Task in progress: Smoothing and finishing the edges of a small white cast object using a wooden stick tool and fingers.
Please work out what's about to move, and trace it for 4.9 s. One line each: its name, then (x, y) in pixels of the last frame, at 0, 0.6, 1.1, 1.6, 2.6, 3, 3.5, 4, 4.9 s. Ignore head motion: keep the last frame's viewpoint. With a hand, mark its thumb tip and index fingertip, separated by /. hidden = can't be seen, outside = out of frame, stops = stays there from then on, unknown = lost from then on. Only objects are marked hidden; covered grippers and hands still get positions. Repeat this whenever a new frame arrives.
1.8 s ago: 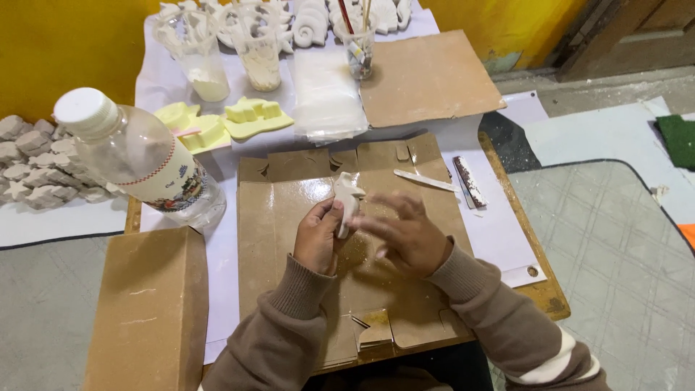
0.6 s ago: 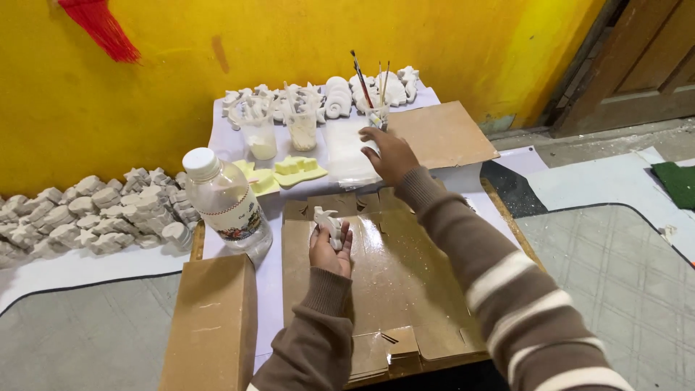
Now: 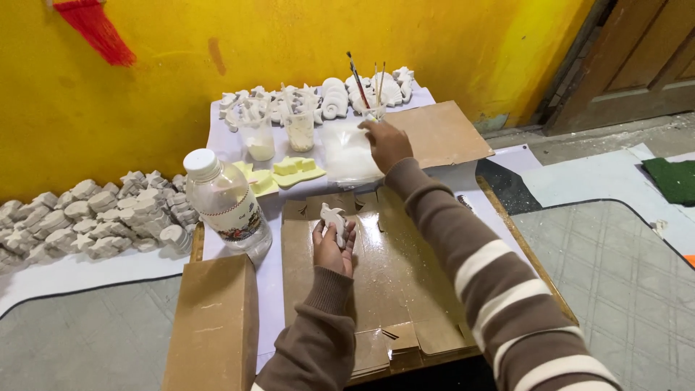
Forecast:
small white plaster dolphin cast: (333, 223) (355, 237) hidden hidden (400, 227) (433, 198) (434, 202) (433, 205) (414, 229)
clear plastic bag: (351, 152) (370, 247) (410, 275) (392, 266) (393, 273) (395, 282) (406, 284) stops
left hand: (331, 224)/(323, 219) (342, 214)/(359, 220) (403, 262)/(403, 259) (391, 242)/(391, 241) (370, 236)/(357, 213) (371, 237)/(368, 216) (391, 246)/(386, 238) (391, 244)/(389, 233) (391, 241)/(393, 222)
right hand: (366, 133)/(361, 126) (386, 292)/(379, 290) (398, 221)/(390, 219) (422, 225)/(415, 222) (414, 227)/(400, 224) (435, 203)/(426, 187) (431, 210)/(435, 195) (426, 223)/(435, 201) (414, 245)/(410, 221)

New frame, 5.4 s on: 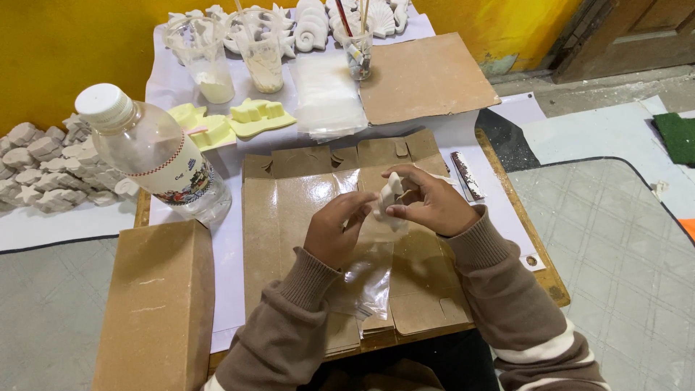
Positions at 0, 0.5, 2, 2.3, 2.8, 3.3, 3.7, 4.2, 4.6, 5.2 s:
small white plaster dolphin cast: (389, 198) (385, 203) (377, 198) (371, 198) (364, 212) (369, 215) (366, 225) (375, 240) (366, 235) (370, 230)
clear plastic bag: (369, 261) (368, 261) (370, 261) (371, 261) (370, 264) (367, 265) (364, 269) (368, 276) (364, 271) (380, 258)
left hand: (367, 208)/(375, 196) (363, 205)/(362, 210) (377, 215)/(366, 179) (377, 209)/(361, 175) (349, 195)/(355, 198) (342, 194)/(346, 196) (345, 199)/(349, 201) (355, 205)/(352, 210) (344, 198)/(344, 198) (356, 205)/(353, 207)
right hand: (388, 213)/(384, 174) (388, 219)/(380, 179) (384, 199)/(372, 167) (371, 219)/(365, 169) (373, 215)/(363, 188) (378, 206)/(368, 189) (373, 221)/(365, 205) (377, 218)/(366, 214) (378, 221)/(368, 209) (380, 204)/(378, 162)

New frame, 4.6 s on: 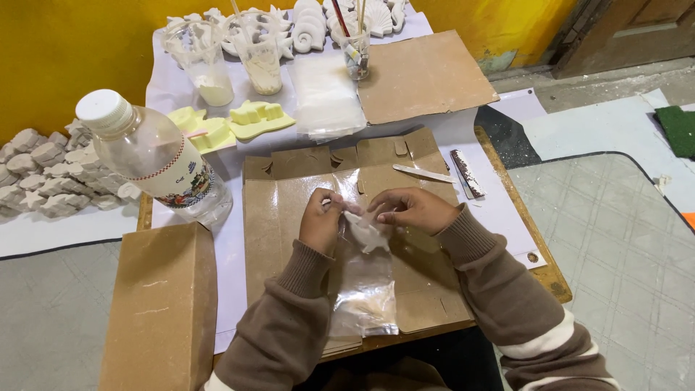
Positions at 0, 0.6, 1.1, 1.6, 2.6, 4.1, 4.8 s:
small white plaster dolphin cast: (367, 234) (370, 229) (369, 224) (364, 236) (369, 246) (367, 192) (361, 210)
clear plastic bag: (365, 269) (381, 256) (391, 250) (386, 253) (376, 233) (382, 175) (383, 188)
left hand: (344, 198)/(344, 197) (356, 204)/(354, 206) (351, 193)/(357, 200) (345, 188)/(347, 187) (352, 198)/(353, 201) (352, 197)/(351, 202) (340, 196)/(341, 202)
right hand: (378, 219)/(368, 208) (380, 203)/(378, 161) (378, 213)/(366, 193) (374, 236)/(371, 227) (375, 221)/(379, 224) (380, 207)/(369, 170) (377, 213)/(363, 192)

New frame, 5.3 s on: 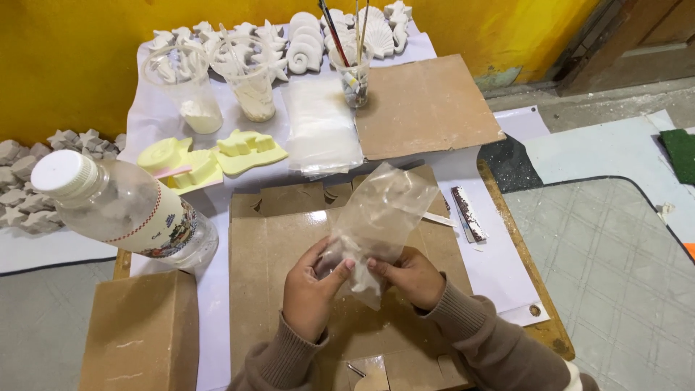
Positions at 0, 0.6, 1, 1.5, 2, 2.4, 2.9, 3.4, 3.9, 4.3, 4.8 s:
small white plaster dolphin cast: (357, 272) (363, 285) (351, 277) (354, 272) (370, 286) (374, 295) (368, 301) (362, 301) (376, 294) (377, 287) (365, 259)
clear plastic bag: (376, 228) (359, 244) (343, 238) (354, 230) (388, 247) (389, 253) (381, 275) (374, 286) (377, 269) (379, 257) (370, 238)
left hand: (353, 265)/(332, 235) (344, 261)/(336, 271) (335, 250)/(330, 258) (352, 262)/(352, 254) (375, 284)/(376, 276) (364, 265)/(370, 258) (346, 278)/(348, 270) (337, 284)/(340, 272) (377, 286)/(362, 247) (369, 279)/(366, 275) (343, 254)/(344, 251)
right hand: (370, 264)/(360, 263) (374, 258)/(361, 254) (362, 284)/(351, 248) (372, 255)/(363, 249) (429, 216)/(416, 216) (437, 218)/(428, 217) (436, 253)/(425, 252) (404, 309)/(388, 264) (400, 262)/(397, 259) (399, 257)/(399, 249) (384, 243)/(385, 240)

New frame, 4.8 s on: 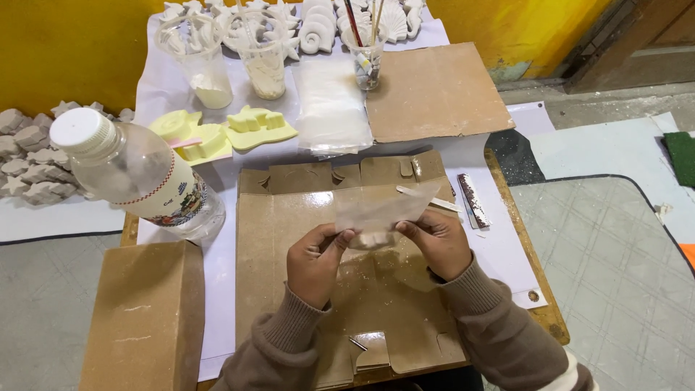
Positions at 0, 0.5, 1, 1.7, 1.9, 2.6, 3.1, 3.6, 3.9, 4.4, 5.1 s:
small white plaster dolphin cast: (372, 238) (368, 247) (377, 251) (372, 234) (376, 252) (368, 243) (363, 255) (367, 250) (357, 254) stops
clear plastic bag: (379, 217) (377, 220) (378, 236) (369, 202) (382, 229) (373, 214) (367, 238) (369, 235) (361, 238) (361, 235) (356, 235)
left hand: (352, 231)/(353, 228) (345, 229)/(347, 233) (398, 264)/(373, 229) (369, 248)/(353, 226) (376, 247)/(366, 226) (342, 229)/(347, 228) (339, 232)/(344, 233) (334, 219)/(343, 217) (322, 219)/(337, 220) (322, 218)/(326, 215) (322, 218)/(312, 210)
right hand: (392, 223)/(393, 220) (411, 221)/(424, 206) (418, 238)/(452, 217) (379, 233)/(379, 222) (408, 212)/(406, 206) (400, 221)/(403, 222) (394, 227)/(401, 227) (400, 220)/(400, 216) (387, 229)/(402, 207) (389, 222)/(399, 192) (393, 221)/(377, 217)

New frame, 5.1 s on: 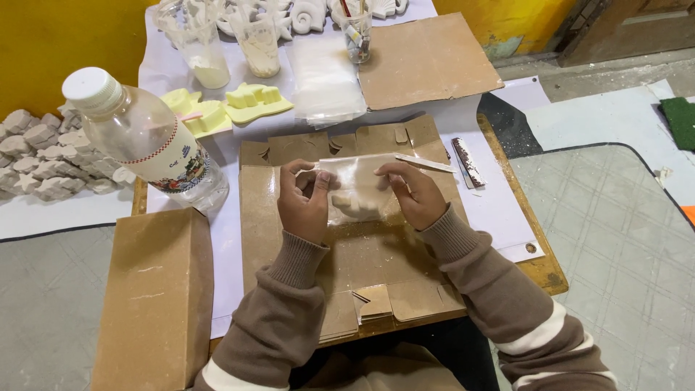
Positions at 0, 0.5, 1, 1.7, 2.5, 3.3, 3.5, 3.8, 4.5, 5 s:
small white plaster dolphin cast: (355, 205) (359, 204) (360, 203) (362, 199) (365, 201) (366, 204) (367, 205) stops
clear plastic bag: (356, 189) (361, 184) (361, 186) (361, 193) (366, 194) (367, 195) (368, 195) (370, 195) (366, 194) (368, 205)
left hand: (323, 173)/(313, 165) (338, 183)/(321, 160) (340, 185)/(322, 163) (361, 195)/(338, 161) (352, 184)/(352, 179) (353, 184)/(349, 182) (353, 184)/(348, 176) (353, 186)/(343, 162) (339, 180)/(331, 163) (358, 213)/(360, 188)
right hand: (391, 177)/(376, 173) (387, 178)/(374, 168) (376, 191)/(375, 164) (382, 181)/(381, 179) (375, 194)/(375, 175) (375, 190)/(376, 174) (375, 190)/(375, 173) (381, 192)/(382, 174) (388, 176)/(383, 167) (388, 179)/(381, 187)

